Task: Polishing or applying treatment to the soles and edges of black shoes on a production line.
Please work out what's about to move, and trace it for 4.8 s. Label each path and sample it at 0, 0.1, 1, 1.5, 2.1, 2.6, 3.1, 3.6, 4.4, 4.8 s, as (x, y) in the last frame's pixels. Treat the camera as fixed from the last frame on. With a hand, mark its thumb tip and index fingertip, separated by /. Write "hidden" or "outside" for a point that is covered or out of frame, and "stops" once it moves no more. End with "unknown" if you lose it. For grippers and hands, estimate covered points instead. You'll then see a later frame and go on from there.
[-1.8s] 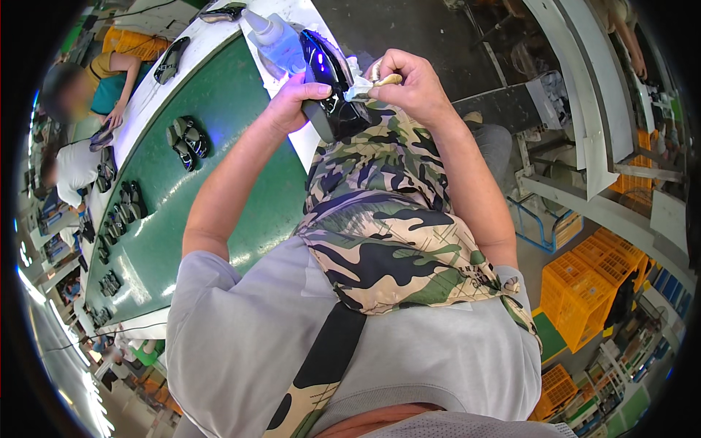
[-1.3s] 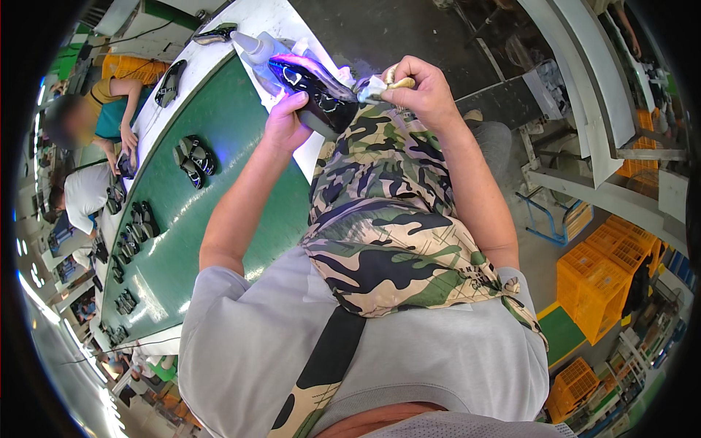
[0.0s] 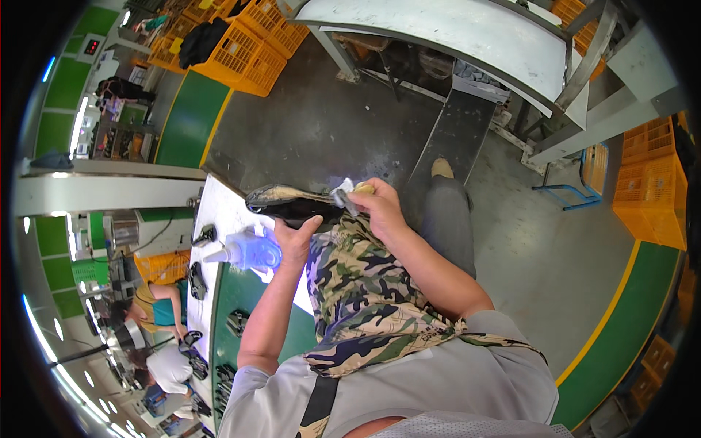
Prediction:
small cloth-wrapped brush: (350, 194) (367, 178) (385, 168) (400, 165) (387, 166) (412, 168) (360, 177) (366, 176) (310, 211) (290, 222)
glossy black shoe: (294, 206) (301, 182) outside outside outside outside outside outside outside hidden
glossy black shoe: (241, 320) (241, 320) (241, 320) (241, 320) (241, 320) (247, 310) (277, 323) (281, 319) (238, 299) (253, 298)
left hand: (317, 217)/(296, 197) (320, 194)/(302, 175) (334, 5)/outside (304, 290)/(296, 283) (272, 315)/(262, 323) (255, 296)/(250, 306) (300, 314)/(292, 301) (302, 311)/(296, 313) (279, 277)/(261, 259) (298, 268)/(280, 251)
right hand: (350, 196)/(357, 191) (367, 178)/(374, 175) (386, 167)/(393, 166) (401, 160)/(406, 159) (385, 159)/(388, 158) (412, 161)/(415, 160) (359, 171)/(363, 168) (367, 169)/(372, 166) (310, 209)/(316, 203) (289, 222)/(295, 214)

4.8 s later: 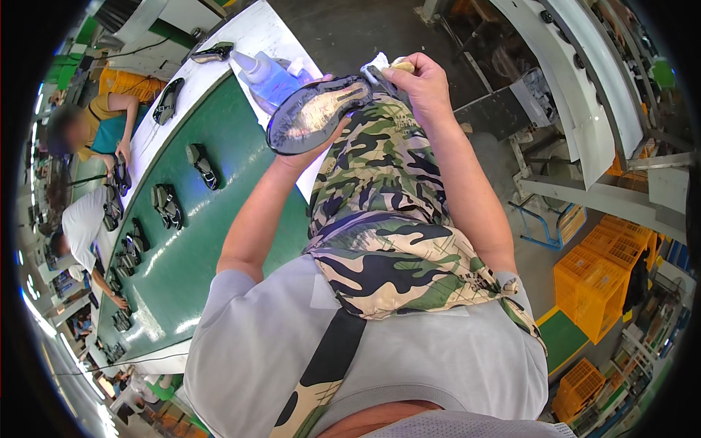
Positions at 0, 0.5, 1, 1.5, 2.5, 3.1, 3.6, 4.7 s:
small cloth-wrapped brush: (386, 71) (387, 80) (397, 61) (403, 51) (395, 99) (405, 54) (401, 78) (395, 124)
glossy black shoe: (318, 113) (350, 111) (378, 96) (373, 123) (369, 118) (378, 129) (376, 134) (364, 131)
left hand: (347, 123)/(347, 92) (367, 116)/(357, 81) (375, 129)/(369, 105) (362, 153)/(382, 123) (359, 120)/(380, 108) (364, 153)/(379, 127) (363, 143)/(380, 127) (351, 110)/(368, 113)
right hand: (386, 71)/(395, 68) (387, 80)/(395, 78) (398, 68)/(409, 63) (405, 56)/(417, 54) (399, 107)/(411, 101) (406, 57)/(415, 54) (404, 81)/(417, 79) (402, 128)/(415, 123)

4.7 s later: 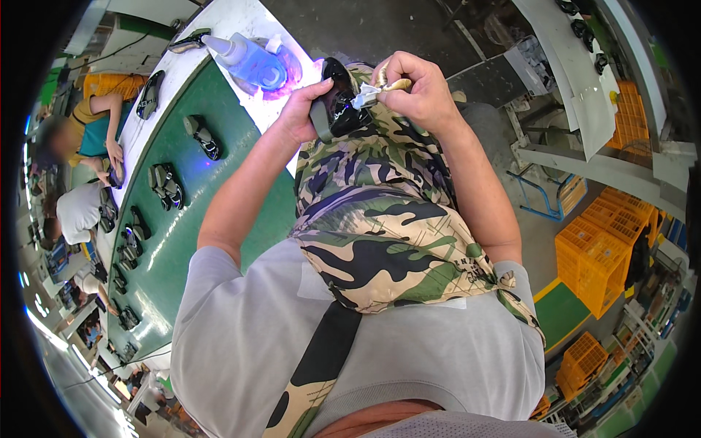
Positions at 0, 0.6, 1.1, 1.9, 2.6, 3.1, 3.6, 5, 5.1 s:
small cloth-wrapped brush: (376, 92) (397, 63) (435, 68) (439, 70) (382, 41) (284, 71) (277, 77) (270, 29) (275, 31)
glossy black shoe: (340, 101) (343, 78) outside hidden hidden hidden hidden hidden hidden
glossy black shoe: (203, 137) (203, 137) (203, 137) (203, 137) (203, 137) (211, 137) (221, 160) (206, 125) (210, 123)
left hand: (329, 81)/(349, 82) (324, 60)/(357, 61) outside unknown
right hand: (384, 95)/(398, 89) (405, 72)/(418, 67) (433, 70)/(441, 72) (446, 72)/(451, 74) (385, 43)/(387, 39) (290, 67)/(290, 63) (282, 76)/(280, 75) (273, 32)/(281, 24) (276, 35)/(284, 26)

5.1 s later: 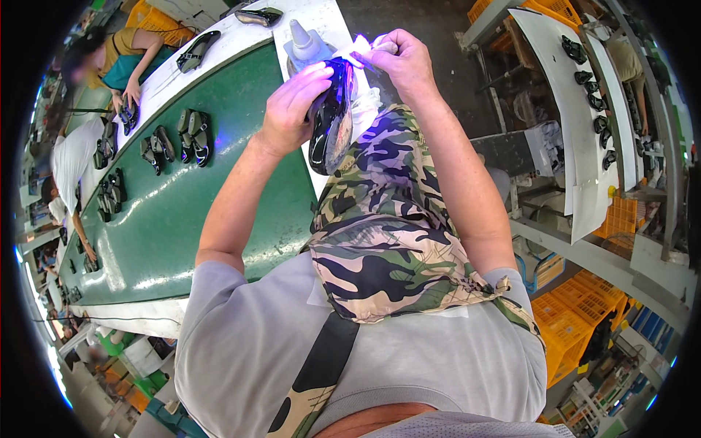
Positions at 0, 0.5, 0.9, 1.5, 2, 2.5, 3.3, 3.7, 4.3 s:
small cloth-wrapped brush: (366, 50) (371, 80) (375, 70) (392, 62) (392, 76) (383, 99) (393, 116) (401, 120) (415, 111)
glossy black shoe: (332, 115) (341, 111) (348, 103) (354, 129) (363, 128) (360, 118) (366, 124) (365, 127) (378, 118)
left hand: (328, 101)/(328, 79) (330, 96)/(331, 73) (338, 120)/(336, 85) (343, 158)/(356, 118) (350, 134)/(365, 117) (348, 107)/(360, 104) (341, 104)/(359, 107) (335, 109)/(361, 111) (339, 100)/(367, 97)
right hand: (366, 55)/(375, 50) (368, 78)/(376, 71) (375, 73)/(384, 68) (390, 64)/(400, 61) (392, 78)/(404, 77) (385, 104)/(396, 99) (399, 122)/(412, 116) (407, 125)/(420, 122) (415, 109)/(423, 109)

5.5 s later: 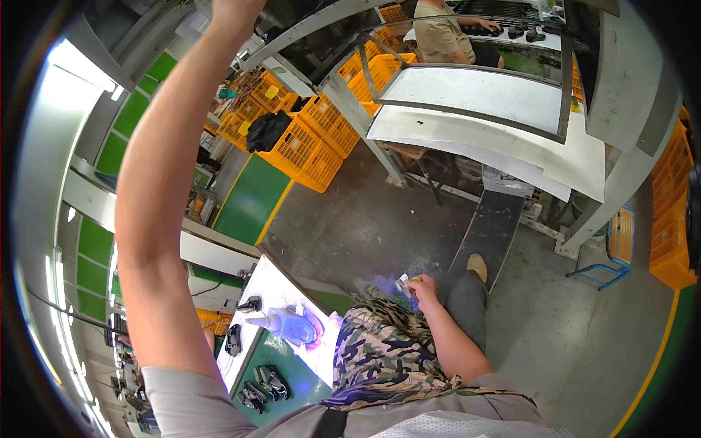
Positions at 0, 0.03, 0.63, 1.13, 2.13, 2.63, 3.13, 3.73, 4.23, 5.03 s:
small cloth-wrapped brush: (406, 285) (403, 285) (417, 279) (427, 280) (347, 293) (323, 311) (315, 318) (304, 325) (288, 335) (289, 330)
glossy black shoe: (276, 381) (276, 381) (276, 381) (276, 381) (299, 392) (302, 395) (264, 365) (275, 371) (284, 361) (284, 370)
left hand: outside outside (368, 277)/(358, 251) (320, 399)/(306, 401) (322, 396)/(322, 386) (321, 396)/(314, 397) (301, 360)/(285, 348) (304, 355)/(287, 346) (315, 354)/(296, 339) (314, 377)/(316, 351)
right hand: (402, 282)/(408, 282) (402, 282)/(407, 282) (418, 273)/(421, 275) (426, 272)/(427, 274) (348, 288)/(350, 286) (321, 305)/(325, 303) (314, 317)/(319, 312) (304, 326)/(306, 321) (288, 337)/(292, 331) (291, 329)/(292, 325)

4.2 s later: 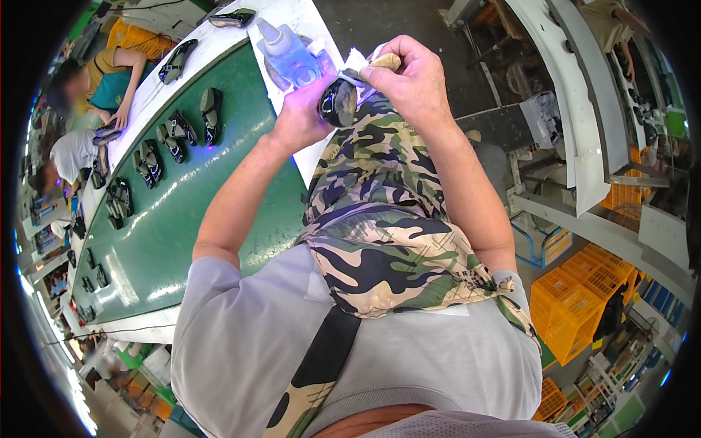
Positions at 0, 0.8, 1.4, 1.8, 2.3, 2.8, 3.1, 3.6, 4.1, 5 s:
small cloth-wrapped brush: (366, 67) (366, 60) (356, 90) (362, 100) (376, 107) (389, 109) (397, 96) (412, 95) (456, 105) (460, 112)
glossy black shoe: (338, 103) (340, 119) (328, 107) (330, 109) (338, 112) (343, 114) (339, 110) (348, 88) (406, 33) (588, 17)
left hand: (343, 114)/(338, 77) (335, 147)/(349, 110) (323, 109)/(339, 96) (324, 97)/(335, 88) (330, 97)/(341, 91) (332, 94)/(350, 94) (317, 91)/(346, 92) (332, 78)/(351, 65) (401, 34)/(403, 20) (587, 27)/(577, 4)
right hand: (366, 69)/(377, 65) (373, 62)/(380, 58) (358, 92)/(369, 87) (365, 103)/(374, 98) (386, 113)/(396, 107) (401, 113)/(414, 111) (398, 103)/(410, 101) (413, 92)/(420, 92) (459, 105)/(461, 107) (461, 111)/(464, 115)

